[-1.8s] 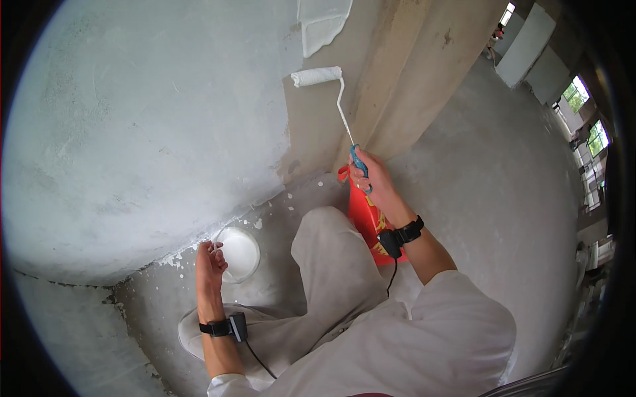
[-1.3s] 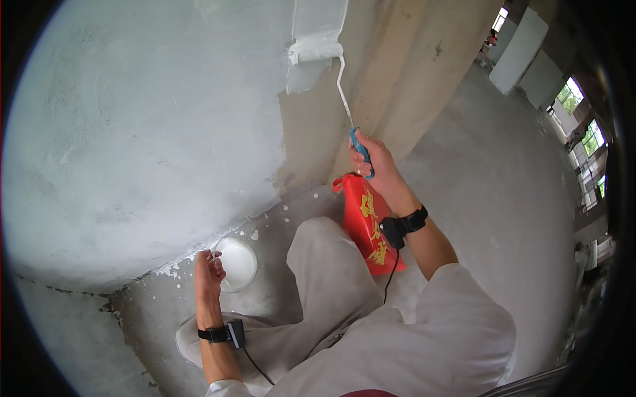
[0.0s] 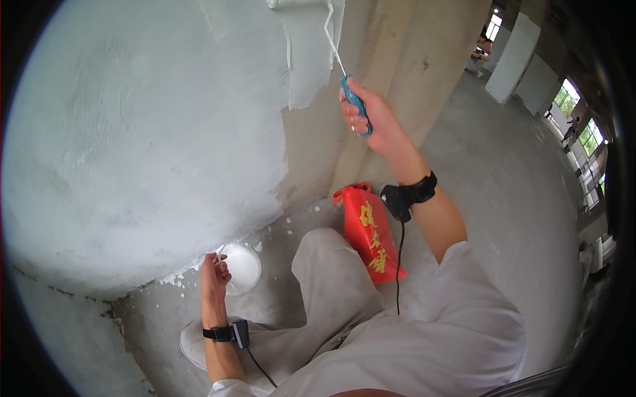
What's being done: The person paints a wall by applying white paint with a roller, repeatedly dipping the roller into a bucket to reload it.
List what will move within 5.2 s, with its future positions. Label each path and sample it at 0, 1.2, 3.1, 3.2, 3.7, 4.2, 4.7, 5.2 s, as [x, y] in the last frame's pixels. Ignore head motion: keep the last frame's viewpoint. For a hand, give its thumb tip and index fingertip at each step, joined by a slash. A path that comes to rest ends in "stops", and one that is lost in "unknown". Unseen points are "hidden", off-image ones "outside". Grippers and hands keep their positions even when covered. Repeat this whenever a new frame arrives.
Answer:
small paint roller with blue handle: [336, 54] [337, 127] [316, 153] [315, 161] [315, 186] [312, 182] [303, 197] [295, 208]
right hand: [351, 82]/[346, 99] [345, 158]/[339, 170] [330, 179]/[330, 194] [329, 185]/[329, 201] [329, 205]/[330, 217] [334, 195]/[330, 202] [318, 201]/[314, 207] [305, 208]/[303, 213]

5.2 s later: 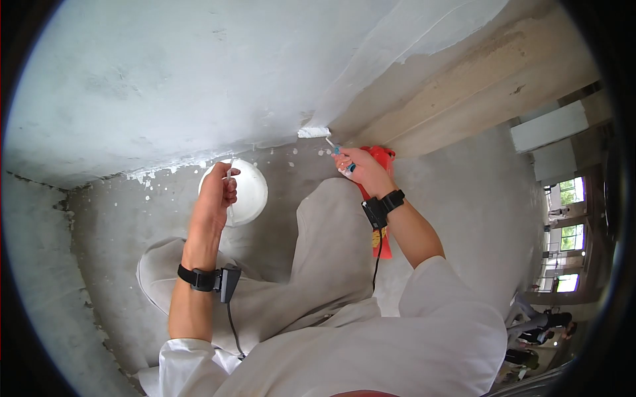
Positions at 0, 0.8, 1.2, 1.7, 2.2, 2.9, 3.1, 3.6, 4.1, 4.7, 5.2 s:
small paint roller with blue handle: [331, 144] [319, 153] [343, 134] [333, 133] [394, 82] [445, 80] [489, 58] [538, 38] [436, 83] [490, 24] [419, 86]
right hand: [341, 149]/[336, 154] [328, 154]/[323, 155] [357, 146]/[351, 152] [327, 148]/[323, 153] [384, 146]/[374, 153] [460, 129]/[439, 125] [500, 111]/[478, 102] [540, 40]/[524, 39] [430, 114]/[416, 127] [456, 49]/[457, 61] [394, 114]/[396, 123]

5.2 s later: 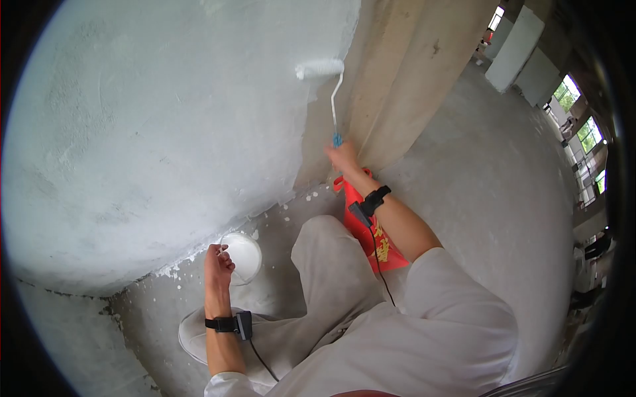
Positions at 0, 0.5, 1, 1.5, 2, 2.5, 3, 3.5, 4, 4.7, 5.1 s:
small paint roller with blue handle: [334, 111] [329, 155] [366, 58] [357, 85] [345, 123] [342, 150] [343, 143] [327, 168] [313, 186] [313, 173] [310, 191]
right hand: [326, 146]/[331, 153] [327, 188]/[333, 195] [345, 101]/[353, 108] [342, 125]/[349, 130] [339, 156]/[345, 163] [345, 185]/[353, 188] [362, 164]/[362, 175] [339, 174]/[342, 182] [318, 189]/[320, 192] [323, 175]/[327, 179] [314, 193]/[316, 196]

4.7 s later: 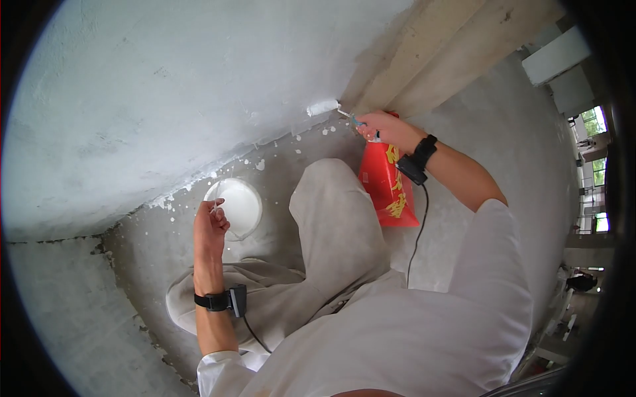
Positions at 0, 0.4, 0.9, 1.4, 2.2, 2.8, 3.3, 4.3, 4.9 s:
small paint roller with blue handle: [343, 113] [332, 129] [349, 114] [341, 127] [356, 119] [368, 105] [390, 99] [266, 208] [284, 196]
right hand: [355, 118]/[359, 124] [336, 132]/[338, 136] [363, 120]/[364, 127] [346, 129]/[350, 134] [362, 122]/[362, 127] [381, 112]/[381, 119] [408, 119]/[410, 133] [295, 215]/[304, 210] [330, 213]/[331, 203]

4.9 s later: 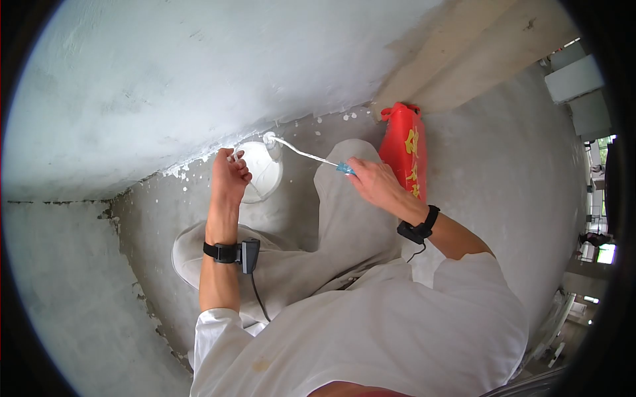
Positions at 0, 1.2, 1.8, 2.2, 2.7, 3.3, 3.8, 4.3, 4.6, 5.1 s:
small paint roller with blue handle: [308, 155] [445, 63] [446, 53] [441, 50] [433, 60] [418, 73] [441, 51] [446, 44] [440, 55] [418, 78]
right hand: [352, 175]/[354, 166] [451, 102]/[439, 107] [457, 91]/[449, 102] [449, 87]/[440, 96] [442, 93]/[436, 106] [428, 104]/[424, 116] [446, 83]/[441, 98] [453, 76]/[446, 89] [446, 85]/[439, 98] [427, 105]/[424, 117]

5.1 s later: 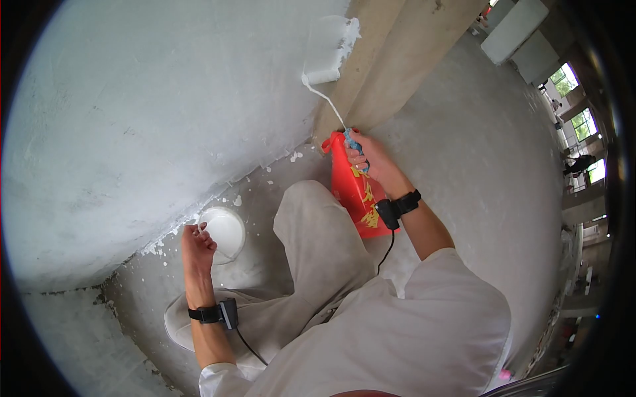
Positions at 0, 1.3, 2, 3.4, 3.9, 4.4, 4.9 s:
small paint roller with blue handle: [335, 110] [332, 113] [330, 95] [321, 128] [323, 127] [322, 132] [312, 147]
right hand: [351, 132]/[350, 145] [347, 133]/[348, 145] [347, 121]/[348, 137] [339, 143]/[339, 150] [341, 142]/[341, 150] [338, 143]/[340, 151] [321, 151]/[325, 156]

